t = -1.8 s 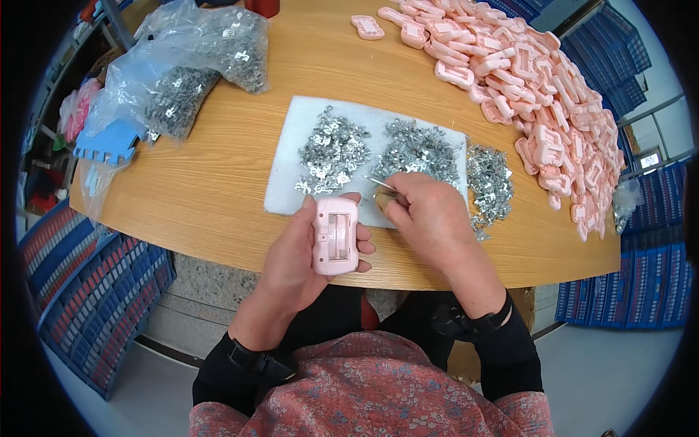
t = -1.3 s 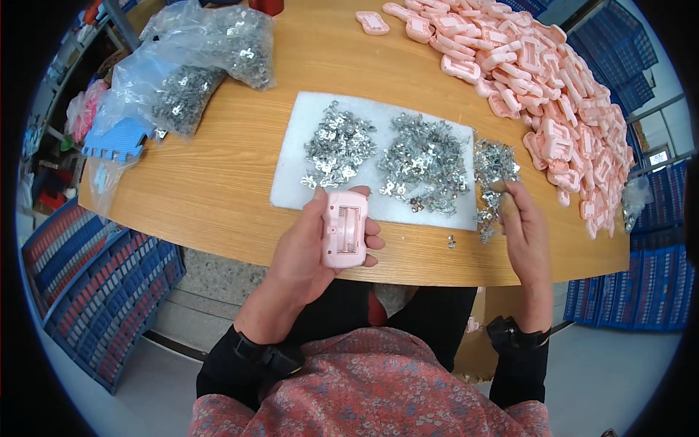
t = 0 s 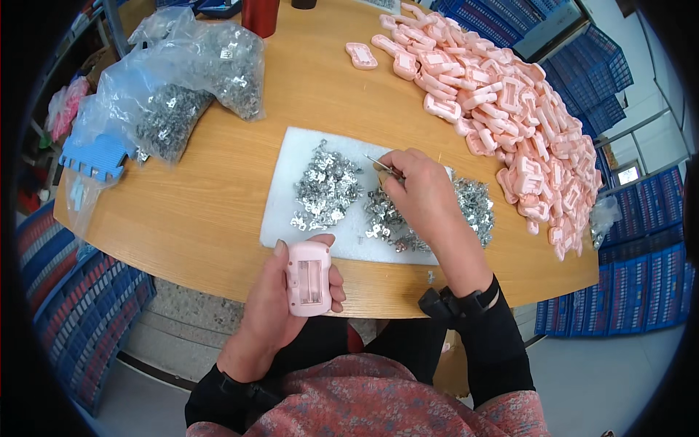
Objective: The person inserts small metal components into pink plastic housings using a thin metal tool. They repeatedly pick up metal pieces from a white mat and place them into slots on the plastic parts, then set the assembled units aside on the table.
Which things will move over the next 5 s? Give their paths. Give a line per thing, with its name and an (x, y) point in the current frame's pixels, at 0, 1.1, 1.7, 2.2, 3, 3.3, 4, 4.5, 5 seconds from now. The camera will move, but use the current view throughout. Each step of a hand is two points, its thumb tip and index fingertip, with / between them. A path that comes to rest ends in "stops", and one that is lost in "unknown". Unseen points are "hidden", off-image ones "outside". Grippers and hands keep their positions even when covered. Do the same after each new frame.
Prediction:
pink plastic housing: (309, 279) (308, 276) (325, 259) (360, 294) (363, 295) (362, 295) (378, 308) (389, 313) (350, 305)
thin metal screwdriver: (386, 167) hidden (391, 244) (404, 274) (390, 297) (388, 307) (434, 268) (439, 276) (428, 302)
left hand: (277, 242)/(329, 240) (312, 261)/(329, 240) (358, 267)/(348, 226) (341, 251)/(385, 254) (348, 252)/(383, 257) (348, 253)/(383, 257) (371, 274)/(382, 258) (382, 301)/(389, 274) (360, 279)/(384, 276)
right hand: (390, 179)/(387, 169) (371, 176)/(375, 179) (382, 267)/(382, 264) (401, 288)/(402, 271) (405, 293)/(400, 275) (403, 300)/(394, 285) (409, 285)/(397, 278) (411, 292)/(399, 285) (397, 296)/(402, 269)

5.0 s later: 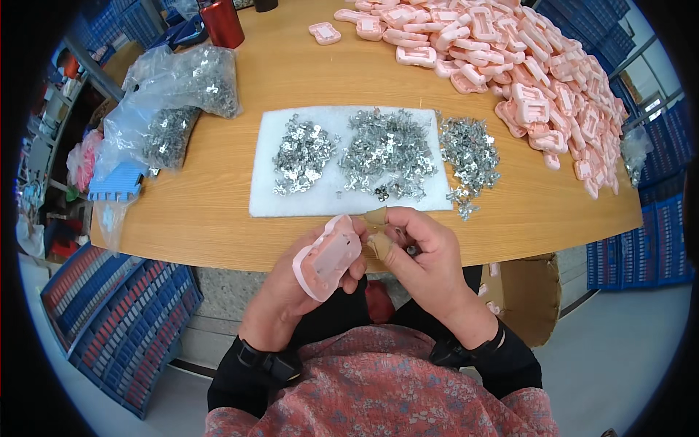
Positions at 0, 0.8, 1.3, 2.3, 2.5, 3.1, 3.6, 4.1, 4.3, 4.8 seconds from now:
pink plastic housing: (328, 258) (330, 265) (370, 277) hidden hidden hidden hidden hidden hidden hidden
pink plastic housing: (416, 57) (416, 57) (416, 57) (416, 57) (416, 57) (419, 59) (449, 204) (394, 252) (379, 245) (377, 244)
thin metal screwdriver: (411, 248) (403, 215) (433, 238) hidden hidden (525, 241) (491, 206) (494, 235) (494, 229) (430, 229)
left hand: (329, 229)/(363, 227) (330, 234)/(366, 240) (373, 244)/(408, 260) (421, 190)/(420, 195) (406, 91)/(400, 87) (407, 71)/(398, 70) (436, 192)/(445, 191) (406, 229)/(423, 217) (392, 233)/(406, 217) (396, 236)/(406, 223)
right hand: (374, 244)/(375, 215) (374, 242)/(369, 229) (413, 265)/(400, 255) (553, 294)/(553, 288) (538, 259)/(538, 252) (515, 239)/(515, 231) (466, 216)/(463, 202) (478, 235)/(484, 226) (481, 227)/(488, 218) (432, 239)/(435, 226)

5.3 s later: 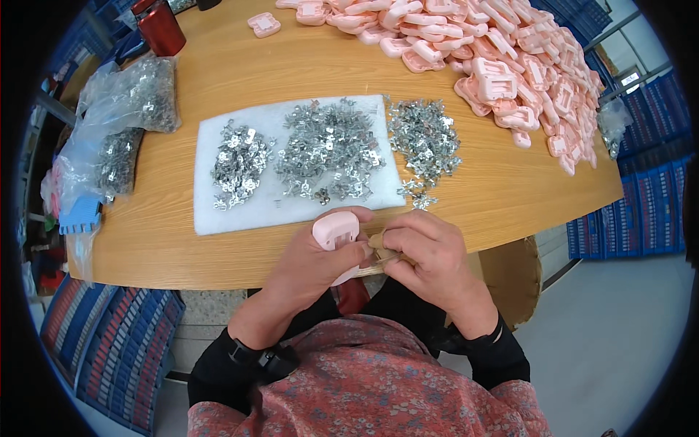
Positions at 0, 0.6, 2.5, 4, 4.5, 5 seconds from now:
pink plastic housing: (342, 245) (330, 237) (364, 239) (323, 246) (321, 242) (328, 228)
thin metal screwdriver: (381, 260) (400, 227) (390, 217) (393, 235) (397, 230) (354, 274)
small metal contact: (372, 253) (370, 234) hidden hidden hidden hidden
left hand: (368, 248)/(370, 219) (349, 220)/(357, 201) (354, 222)/(369, 203) (330, 225)/(358, 215) (325, 217)/(357, 210) (324, 219)/(332, 193)
right hand: (389, 255)/(387, 242) (381, 247)/(380, 237) (396, 234)/(393, 215) (358, 234)/(362, 208) (367, 236)/(363, 212) (334, 288)/(344, 250)

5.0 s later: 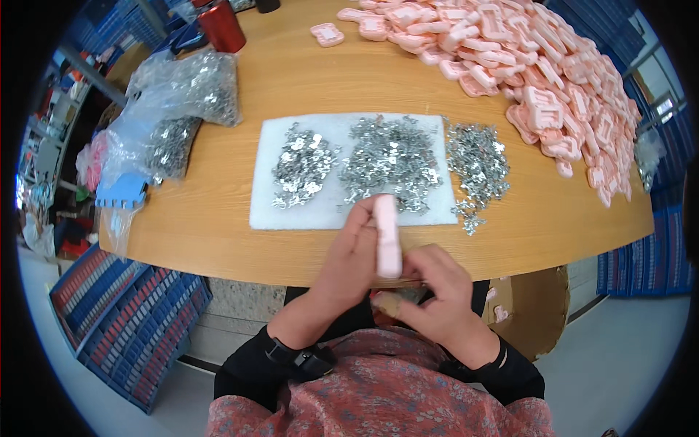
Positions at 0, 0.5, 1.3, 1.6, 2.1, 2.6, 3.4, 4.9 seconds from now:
pink plastic housing: (387, 236) (318, 244) (314, 233) (326, 227) (338, 235) (332, 231) (377, 261) (389, 268)
thin metal screwdriver: (406, 282) (397, 255) (381, 213) (397, 221) (411, 207) (420, 217) (448, 233) (443, 229)
small metal contact: hidden hidden (344, 224) (359, 218) (378, 224) (394, 249) hidden hidden
left hand: (382, 228)/(391, 204) (322, 238)/(333, 197) (330, 221)/(334, 202) (341, 208)/(344, 193) (359, 222)/(361, 203) (294, 204)/(345, 185) (371, 246)/(398, 222) (394, 259)/(397, 229)
right hand: (385, 294)/(400, 258) (378, 260)/(373, 241) (357, 229)/(360, 217) (367, 226)/(372, 212) (388, 230)/(385, 221) (395, 243)/(391, 241) (433, 264)/(426, 252) (410, 248)/(403, 243)

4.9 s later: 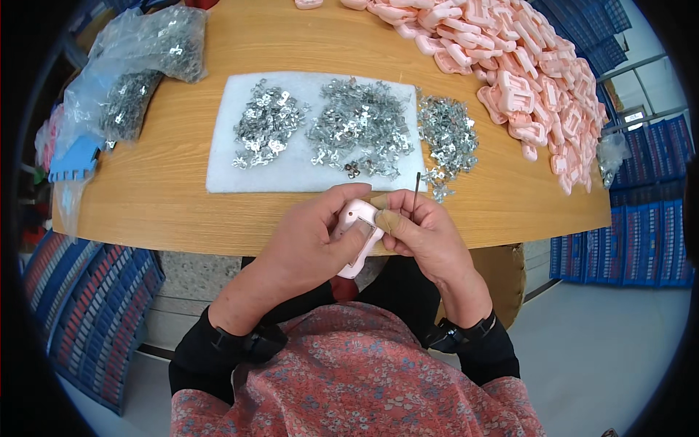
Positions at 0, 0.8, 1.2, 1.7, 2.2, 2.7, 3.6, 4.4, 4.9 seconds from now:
pink plastic housing: (357, 236) (304, 216) (301, 217) (298, 217) (306, 230) (306, 231) (264, 222) (262, 212) (262, 213)
thin metal screwdriver: (415, 196) (396, 214) (382, 197) (378, 201) (385, 180) (439, 194) (340, 139) (386, 131) (454, 171)
left hand: (364, 226)/(366, 195) (291, 176)/(345, 188) (287, 180)/(338, 185) (290, 177)/(340, 190) (301, 193)/(344, 214) (299, 204)/(325, 179) (265, 214)/(284, 172) (270, 202)/(286, 171) (270, 204)/(285, 173)
right hand: (380, 214)/(371, 210) (356, 206)/(359, 177) (346, 200)/(349, 172) (341, 203)/(346, 173) (352, 197)/(345, 188) (423, 193)/(426, 180) (340, 144)/(335, 133) (361, 146)/(370, 148) (434, 170)/(436, 161)

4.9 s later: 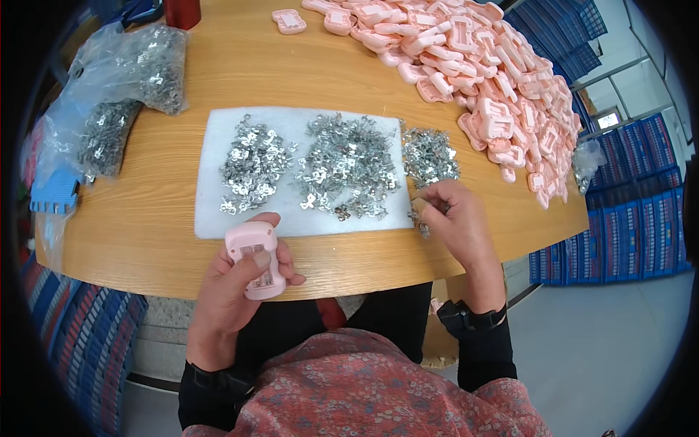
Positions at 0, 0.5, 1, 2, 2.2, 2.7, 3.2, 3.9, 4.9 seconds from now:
pink plastic housing: (257, 260) (254, 261) (254, 259) (253, 260) (255, 260) (303, 245) (280, 246) (233, 257) (212, 261)
thin metal screwdriver: (439, 204) (412, 205) (388, 220) (402, 202) (374, 202) (414, 218) (403, 217) (275, 194) (265, 184)
left hand: (266, 253)/(276, 217) (261, 253)/(270, 218) (261, 254)/(269, 218) (259, 255)/(269, 218) (260, 256)/(269, 219) (321, 251)/(322, 209) (295, 243)/(302, 209) (235, 248)/(248, 214) (209, 253)/(216, 214)
right hand: (420, 205)/(421, 196) (405, 216)/(404, 210) (378, 224)/(374, 204) (397, 214)/(398, 202) (386, 209)/(380, 195) (386, 229)/(392, 219) (398, 227)/(402, 216) (289, 205)/(282, 192) (251, 193)/(249, 185)

